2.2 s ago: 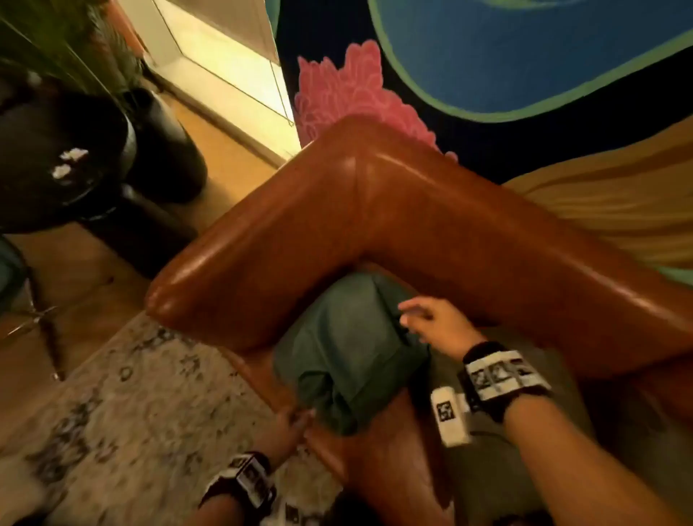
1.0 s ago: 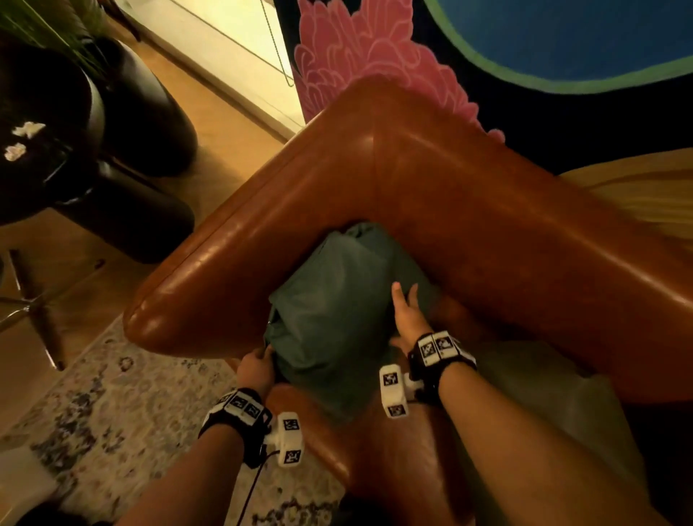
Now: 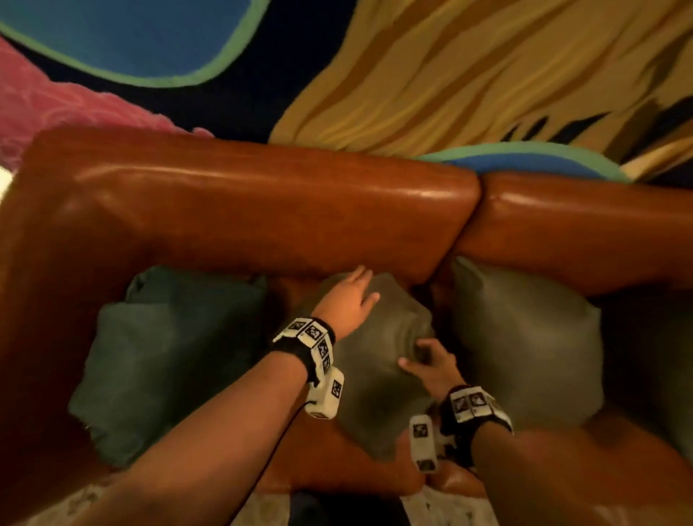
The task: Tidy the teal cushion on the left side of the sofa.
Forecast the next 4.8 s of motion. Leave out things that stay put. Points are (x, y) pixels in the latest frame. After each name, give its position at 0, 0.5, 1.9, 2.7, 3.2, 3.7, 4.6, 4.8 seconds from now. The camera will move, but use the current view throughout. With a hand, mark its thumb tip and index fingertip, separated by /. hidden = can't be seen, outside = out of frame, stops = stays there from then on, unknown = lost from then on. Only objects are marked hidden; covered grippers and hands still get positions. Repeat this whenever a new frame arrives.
gray cushion with zipper: (374, 363) (400, 347) (315, 308) stops
gray cushion: (660, 363) (660, 363) (660, 363) (639, 363) (621, 354) (658, 374) outside outside
left hand: (377, 294)/(368, 270) (400, 301)/(403, 310) (474, 307)/(480, 308) outside/(670, 331) (687, 369)/(619, 326) outside/(644, 358) outside/(683, 352) outside/(674, 358)
right hand: (392, 362)/(409, 351) (459, 340)/(488, 365) (569, 347)/(571, 331) outside outside outside outside outside

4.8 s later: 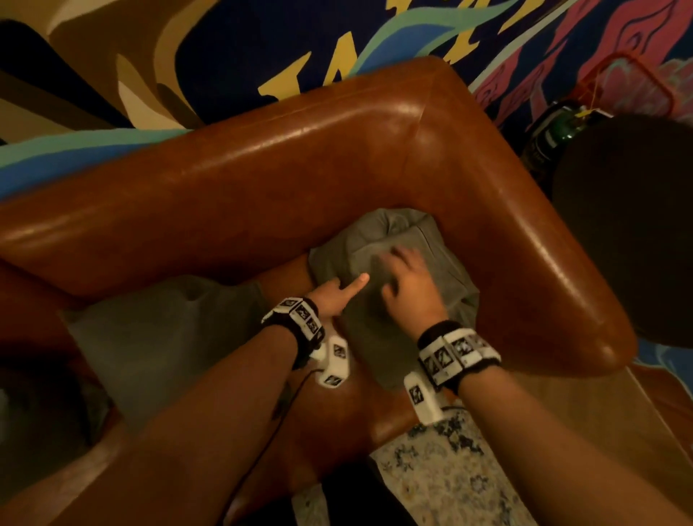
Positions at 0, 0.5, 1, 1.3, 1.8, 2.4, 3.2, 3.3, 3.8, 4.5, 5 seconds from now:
gray cushion: (162, 342) (187, 365) (241, 321) (220, 318) (188, 326) outside hidden hidden hidden hidden hidden
left hand: (370, 272)/(349, 286) (222, 273)/(210, 281) (173, 295)/(180, 295) (147, 316)/(161, 310) (167, 327)/(151, 307) outside outside outside outside outside outside
right hand: (386, 284)/(382, 253) (330, 315)/(339, 286) (298, 304)/(319, 271) (293, 292)/(293, 263) (218, 345)/(191, 311) outside outside outside outside outside outside

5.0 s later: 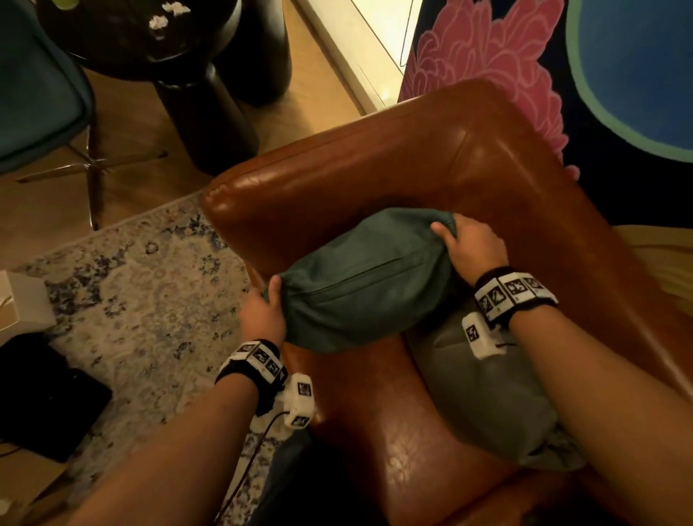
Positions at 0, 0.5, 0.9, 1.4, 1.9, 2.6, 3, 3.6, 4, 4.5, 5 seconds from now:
teal cushion: (366, 280) (380, 270) (387, 265) (390, 270) (375, 267) (378, 264) (383, 264) (388, 281) (382, 272) (382, 253) (380, 256)
left hand: (275, 275)/(273, 296) (270, 261)/(274, 280) (330, 247)/(328, 263) (299, 242)/(298, 264) (284, 242)/(288, 263) (286, 240)/(282, 270) (294, 219)/(286, 254) (315, 268)/(297, 250) (291, 278)/(279, 309) (301, 243)/(310, 251) (290, 295)/(288, 297)
right hand: (435, 224)/(443, 226) (490, 203)/(493, 233) (416, 189)/(424, 209) (489, 233)/(491, 248) (479, 208)/(495, 205) (480, 203)/(477, 218) (498, 204)/(502, 207) (484, 231)/(492, 231) (493, 216)/(499, 220) (395, 200)/(400, 191) (404, 213)/(411, 205)

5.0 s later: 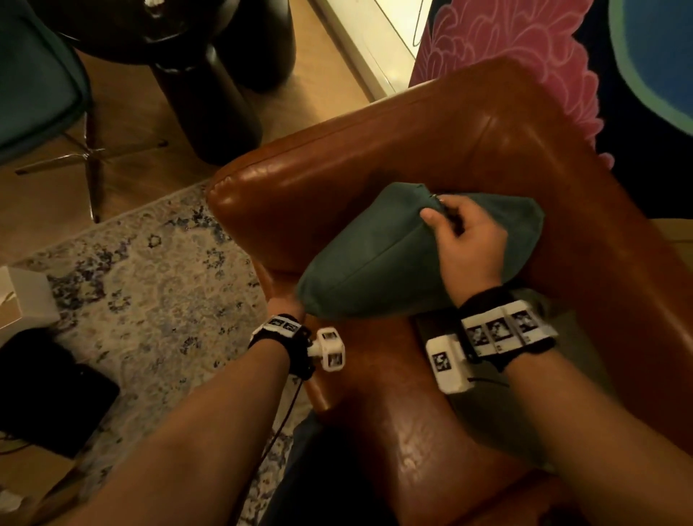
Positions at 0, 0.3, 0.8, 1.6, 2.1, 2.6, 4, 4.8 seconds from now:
teal cushion: (401, 255) (424, 255) (391, 271) (403, 263) (395, 261) (395, 268) (401, 268) (395, 271)
left hand: (301, 294)/(299, 295) (332, 253)/(331, 264) (288, 291)/(284, 308) (354, 217)/(368, 215) (351, 242)/(371, 238) (339, 264)/(325, 263) (323, 287)/(305, 306) (310, 317)/(306, 330)
right hand: (431, 209)/(437, 199) (329, 284)/(328, 268) (494, 213)/(506, 217) (458, 319)/(449, 317) (419, 300)/(412, 300) (449, 298)/(443, 291) (516, 220)/(522, 211) (512, 220)/(515, 223)

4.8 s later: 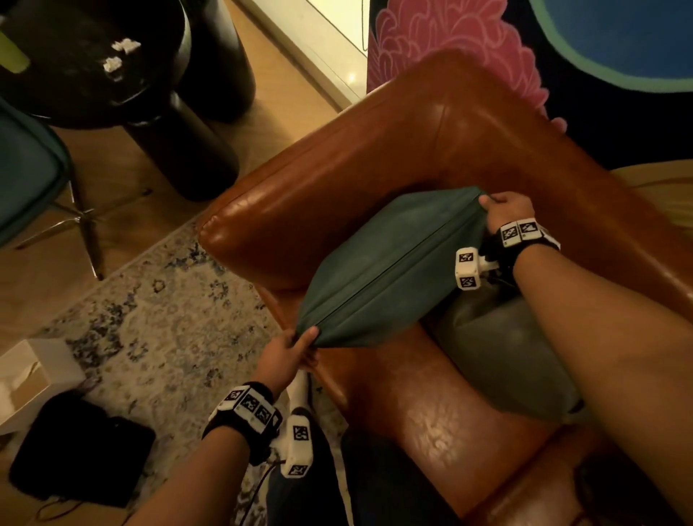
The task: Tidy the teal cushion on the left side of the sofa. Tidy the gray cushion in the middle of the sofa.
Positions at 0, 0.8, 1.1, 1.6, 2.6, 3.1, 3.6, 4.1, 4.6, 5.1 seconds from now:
teal cushion: (388, 268) (460, 246) stops
gray cushion with zipper: (507, 352) (507, 352) (535, 342) (552, 363) (581, 372) (576, 371) (648, 435) (642, 418) (598, 371) (607, 362)
left hand: (314, 328)/(314, 341) (505, 278)/(504, 283) (512, 293)/(495, 299) (500, 299)/(490, 291) (543, 287)/(520, 269) (537, 286)/(526, 277) (526, 316)/(513, 297) (611, 302)/(592, 329) (560, 273)/(524, 274) (635, 254)/(597, 252)
right hand: (482, 199)/(486, 201) (622, 392)/(614, 385) (581, 385)/(608, 392) (670, 435)/(667, 434) outside (679, 458)/(681, 466) outside (557, 314)/(566, 295) outside outside

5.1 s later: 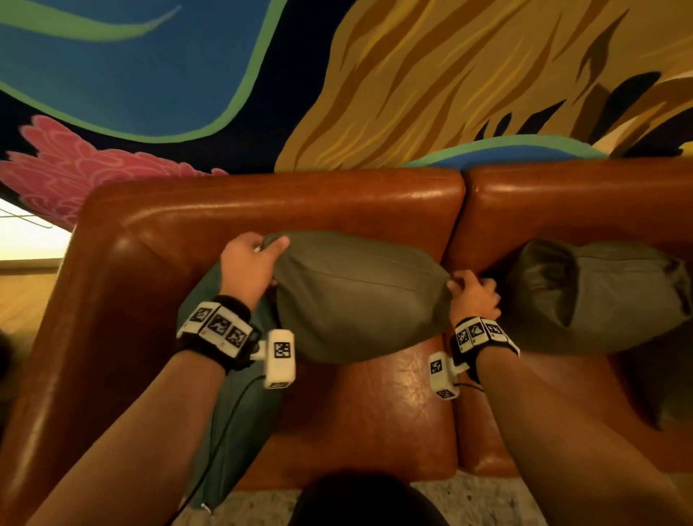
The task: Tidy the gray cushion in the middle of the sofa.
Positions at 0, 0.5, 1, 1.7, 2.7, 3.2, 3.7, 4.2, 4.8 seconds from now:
gray cushion with zipper: (357, 295) (376, 297) (390, 300) (372, 294) (373, 298) (341, 309) (396, 300) (325, 301) (333, 304)
left hand: (285, 239)/(274, 252) (333, 282)/(339, 303) (307, 278)/(296, 296) (327, 249)/(316, 256) (273, 305)/(256, 310) (258, 272)/(263, 299) (298, 282)/(292, 294) (230, 281)/(226, 296) (236, 284)/(231, 301)
right hand: (451, 279)/(457, 274) (448, 278)/(449, 278) (489, 279)/(493, 287) (350, 283)/(368, 241) (442, 242)/(439, 250) (370, 282)/(385, 262) (491, 274)/(521, 264) (417, 274)/(424, 274) (442, 274)/(444, 277)

